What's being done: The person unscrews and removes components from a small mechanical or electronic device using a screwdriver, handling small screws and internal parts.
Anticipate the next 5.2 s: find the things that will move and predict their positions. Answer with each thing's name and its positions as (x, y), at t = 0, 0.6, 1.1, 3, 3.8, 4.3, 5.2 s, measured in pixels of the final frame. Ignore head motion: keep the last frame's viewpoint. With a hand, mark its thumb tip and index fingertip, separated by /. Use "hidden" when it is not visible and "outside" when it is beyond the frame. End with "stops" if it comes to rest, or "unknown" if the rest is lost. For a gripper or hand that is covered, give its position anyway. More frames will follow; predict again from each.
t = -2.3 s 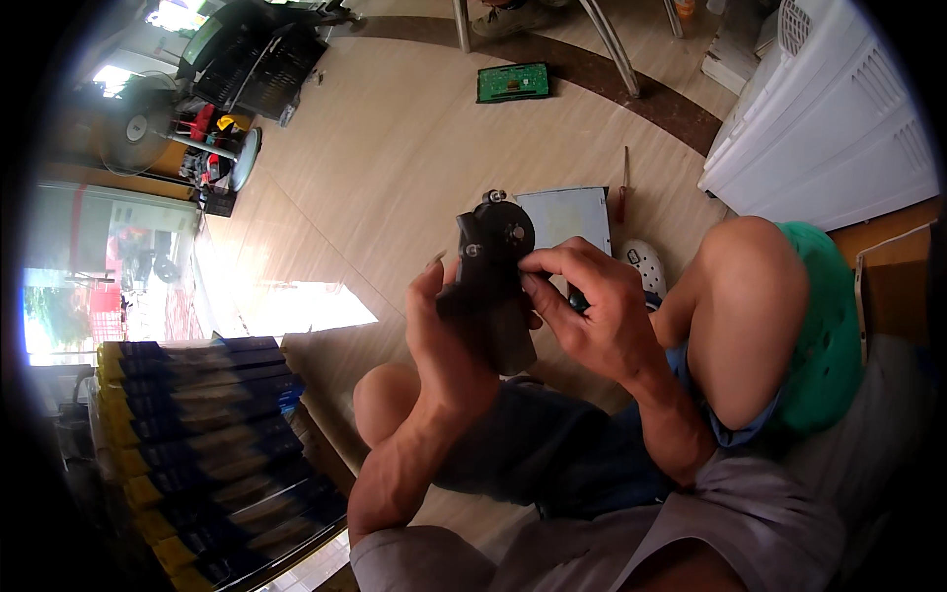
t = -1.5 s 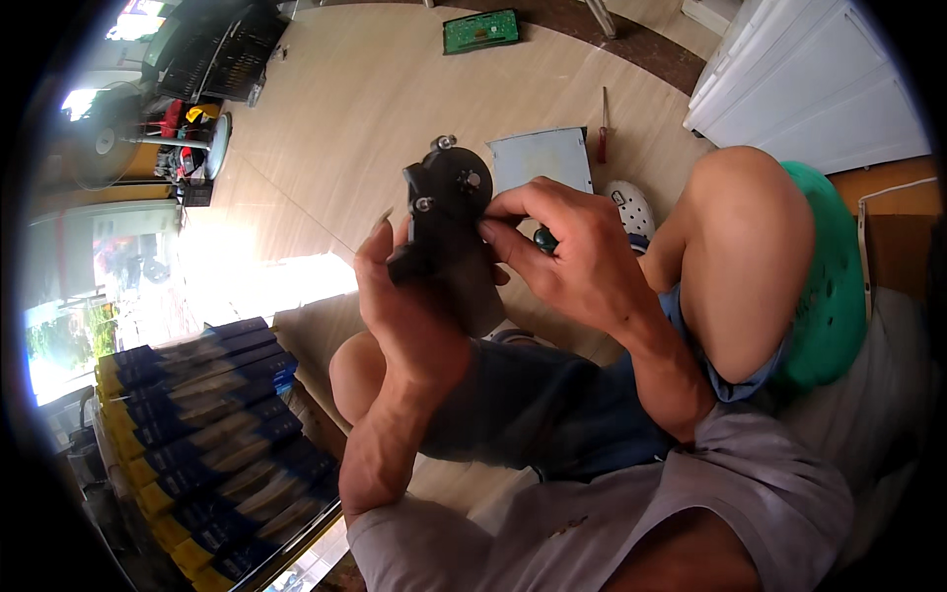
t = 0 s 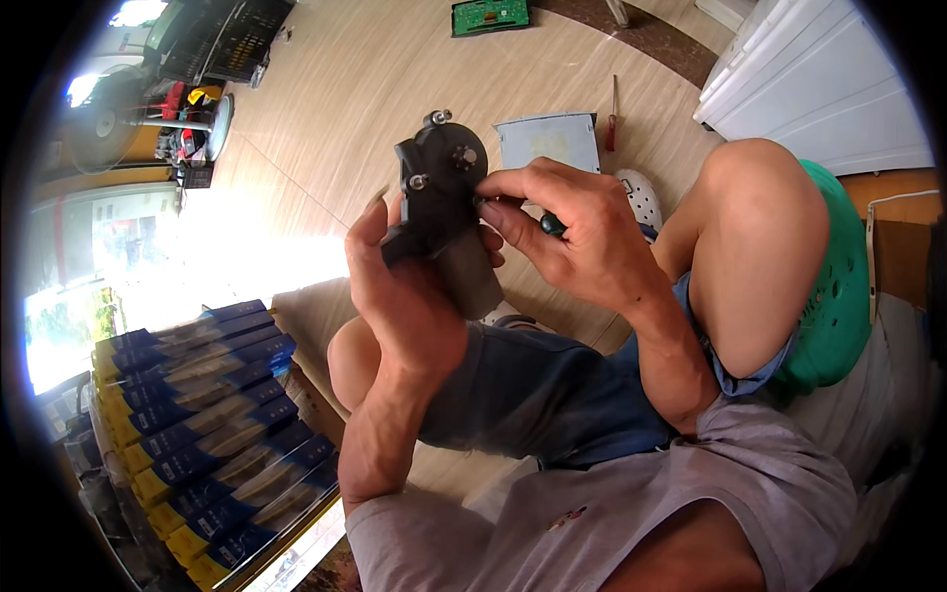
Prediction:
black gear motor assembly: (445, 215) (448, 214) (446, 215) (472, 223) (482, 231) (473, 230) (459, 227)
green-handled screwdriver: (550, 223) (549, 222) (549, 226) (555, 230) (559, 231) (568, 226) (579, 146)
left hand: (368, 206)/(458, 188) (382, 207)/(453, 189) (380, 211)/(449, 186) (423, 213)/(476, 187) (441, 213)/(487, 187) (423, 216)/(478, 186) (384, 207)/(473, 185)
right hand: (492, 210)/(488, 188) (497, 209)/(493, 190) (498, 209)/(492, 190) (489, 213)/(489, 187) (489, 213)/(496, 191) (499, 199)/(510, 182) (555, 150)/(565, 114)

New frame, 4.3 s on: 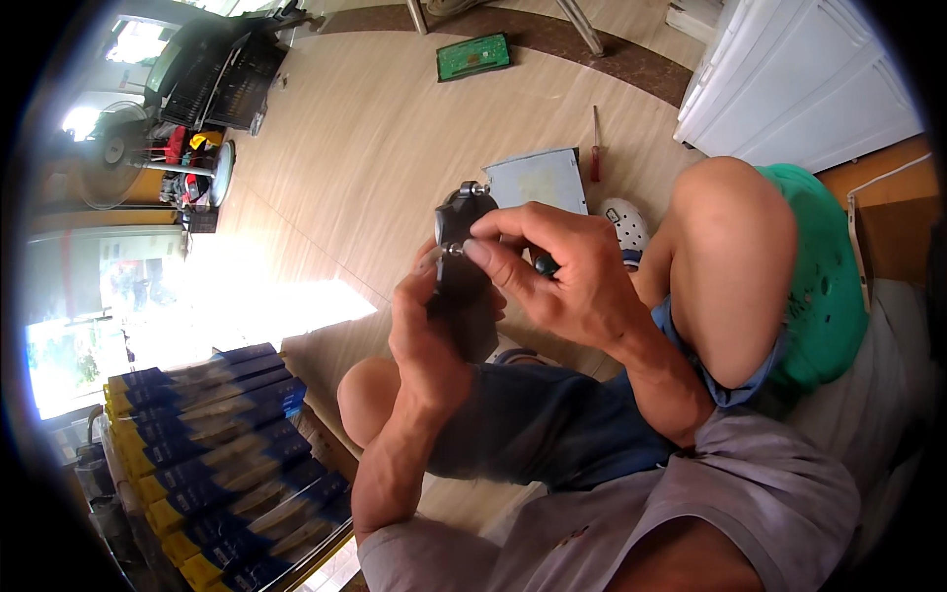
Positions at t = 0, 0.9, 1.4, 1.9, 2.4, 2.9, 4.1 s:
green-handled screwdriver: (545, 263) (552, 188) (570, 170) (563, 177) (556, 175) (554, 175) (567, 178)
left hand: (417, 263)/(466, 232) (382, 256)/(461, 231) (386, 259)/(459, 234) (394, 262)/(464, 238) (393, 263)/(463, 237) (396, 263)/(465, 238) (412, 271)/(460, 226)
right hand: (481, 245)/(490, 228) (530, 194)/(537, 160) (584, 174)/(607, 117) (580, 182)/(598, 127) (573, 180)/(588, 131) (573, 179)/(583, 134) (574, 171)/(588, 107)

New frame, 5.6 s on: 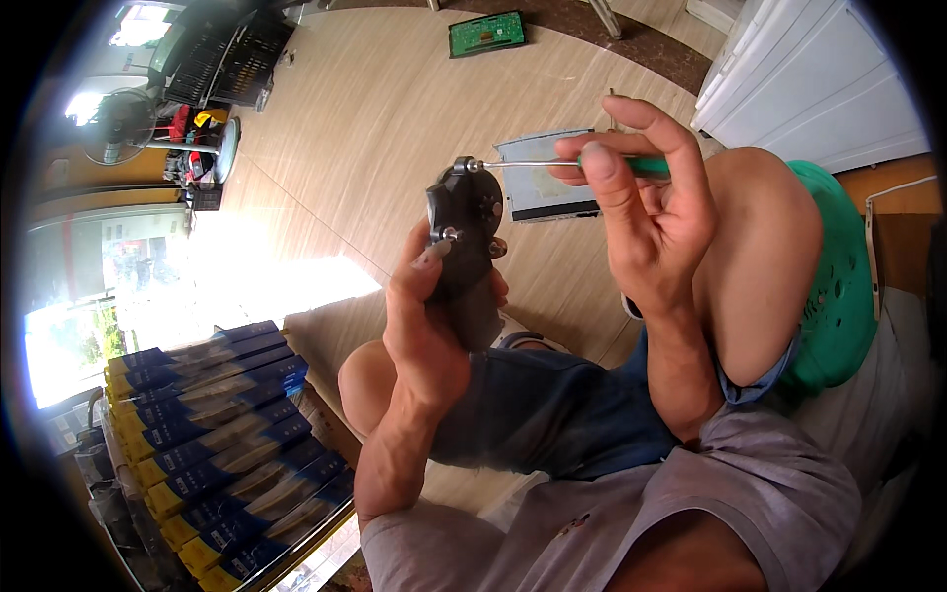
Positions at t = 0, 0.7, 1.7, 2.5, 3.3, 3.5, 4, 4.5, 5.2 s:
black gear motor assembly: (466, 253) (466, 251) (423, 247) (424, 246) (431, 245) (432, 246) (418, 246) (389, 252) (426, 239)
green-handled screwdriver: (583, 163) (584, 165) (554, 216) (544, 215) (548, 205) (554, 204) (541, 200) (493, 213) (536, 198)
left hand: (415, 255)/(465, 209) (418, 255)/(466, 209) (358, 240)/(431, 207) (363, 241)/(434, 210) (371, 238)/(444, 209) (373, 239)/(445, 209) (358, 237)/(428, 208) (335, 235)/(410, 216) (369, 228)/(433, 206)
right hand: (597, 158)/(605, 97) (590, 162)/(607, 92) (562, 200)/(556, 158) (543, 200)/(540, 163) (538, 204)/(541, 143) (536, 198)/(542, 151) (525, 201)/(523, 145) (486, 227)/(473, 181) (503, 219)/(512, 162)

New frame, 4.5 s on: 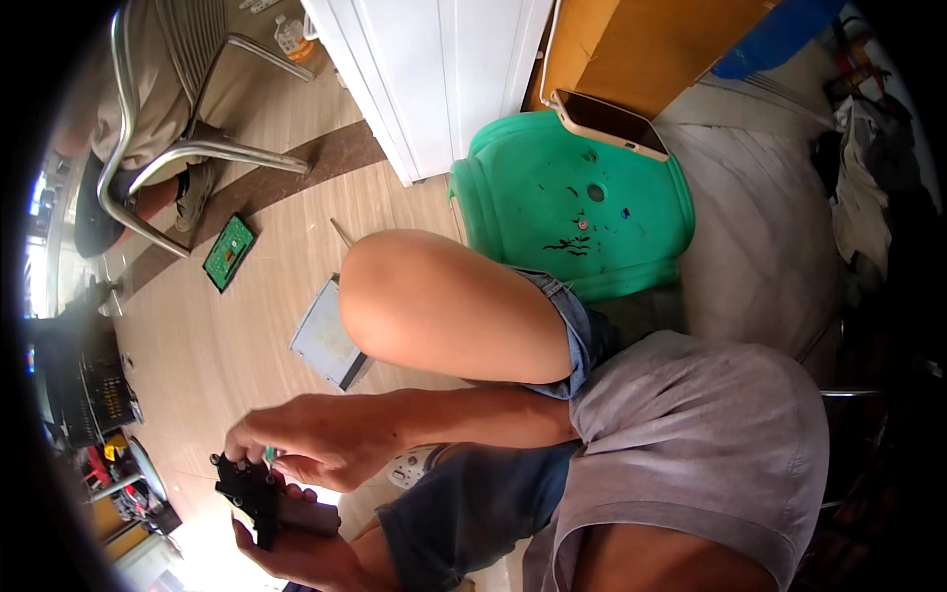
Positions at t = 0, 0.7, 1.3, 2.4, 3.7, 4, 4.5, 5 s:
black gear motor assembly: (266, 505) (277, 480) (276, 487) (281, 481) stops
green-handled screwdriver: (269, 457) (281, 427) (286, 430) (281, 446) (270, 440) (280, 431) (274, 438) (278, 442)
left hand: (231, 518)/(258, 472) (244, 500)/(264, 456) (246, 506)/(262, 460) (252, 505)/(272, 458) (249, 498)/(270, 453) (250, 499)/(274, 456) (252, 497)/(272, 453) (252, 499)/(277, 448)
right hand: (275, 467)/(241, 453) (279, 453)/(251, 419) (276, 443)/(255, 414) (288, 447)/(271, 435) (270, 436)/(241, 403) (282, 425)/(252, 395) (274, 438)/(245, 405) (273, 445)/(251, 408)

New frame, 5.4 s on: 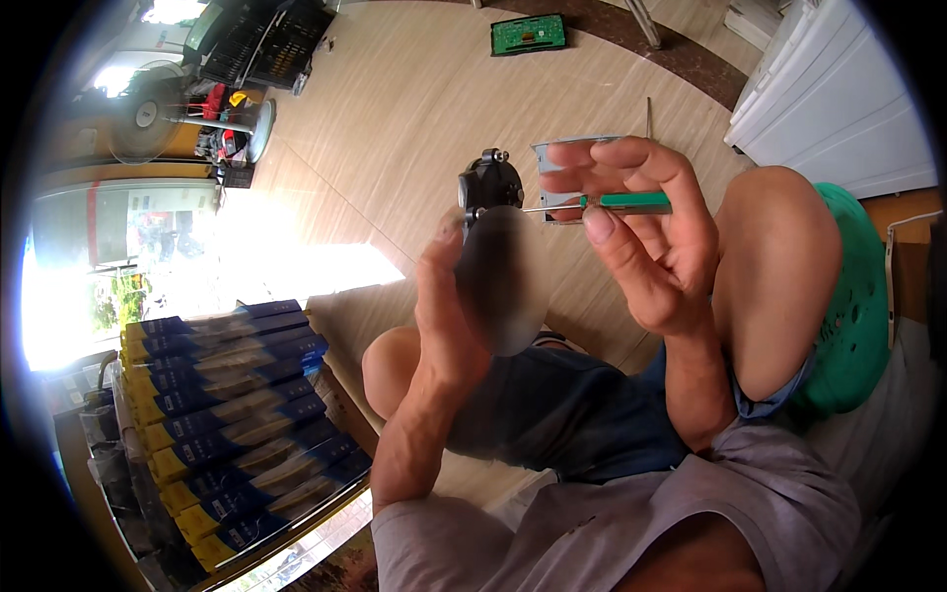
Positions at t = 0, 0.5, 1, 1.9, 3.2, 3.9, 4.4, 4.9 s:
black gear motor assembly: (490, 238) (489, 233) (482, 225) (471, 226) stops
green-handled screwdriver: (589, 204) (594, 194) (594, 186) (594, 188) (592, 187) (586, 188) stops
left hand: (438, 225)/(505, 207) (429, 238)/(486, 199) (469, 237)/(485, 190) (504, 271)/(442, 183) (513, 270)/(438, 182) (499, 263)/(434, 183) stops
right hand: (593, 203)/(599, 142) (605, 188)/(608, 134) (615, 170)/(610, 128) (621, 163)/(603, 133) (620, 158)/(603, 129) (596, 171)/(589, 138) (589, 180)/(586, 144) (592, 179)/(589, 148)

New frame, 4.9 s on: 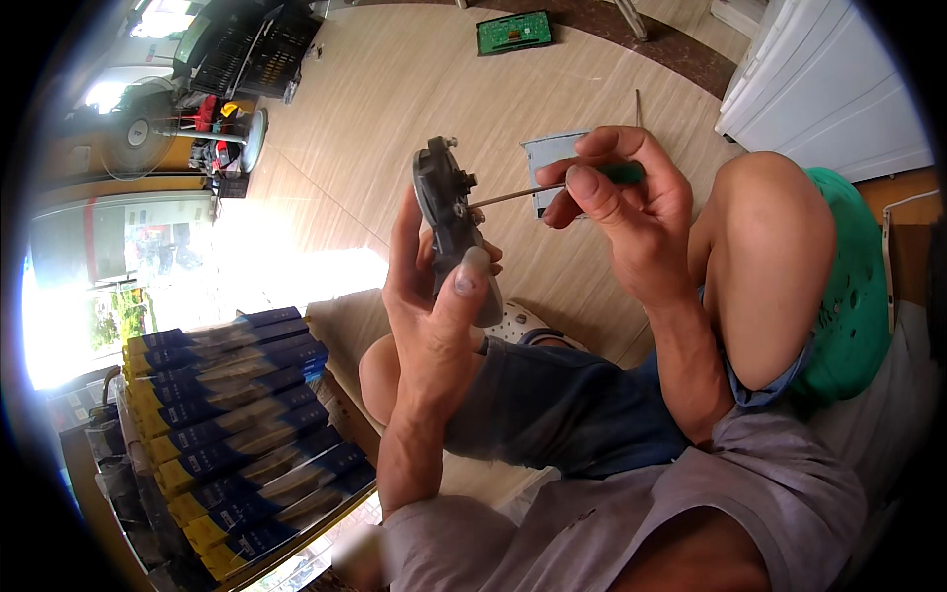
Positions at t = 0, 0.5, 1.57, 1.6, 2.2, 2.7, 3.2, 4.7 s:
black gear motor assembly: (453, 226) (453, 226) (452, 230) (454, 230) (460, 229) (461, 230) (458, 231) (468, 242)
green-handled screwdriver: (568, 185) (569, 187) (571, 194) (572, 195) (581, 194) (585, 199) (585, 199) (597, 161)
left hand: (483, 258)/(424, 186) (483, 261)/(425, 184) (485, 264)/(426, 186) (487, 265)/(427, 187) (489, 269)/(428, 186) (491, 271)/(432, 187) (480, 265)/(438, 187) (433, 271)/(460, 192)
right hand: (577, 175)/(574, 143) (580, 170)/(574, 155) (595, 164)/(570, 151) (596, 161)/(570, 150) (611, 147)/(581, 148) (601, 163)/(582, 144) (607, 164)/(587, 147) (628, 132)/(605, 147)

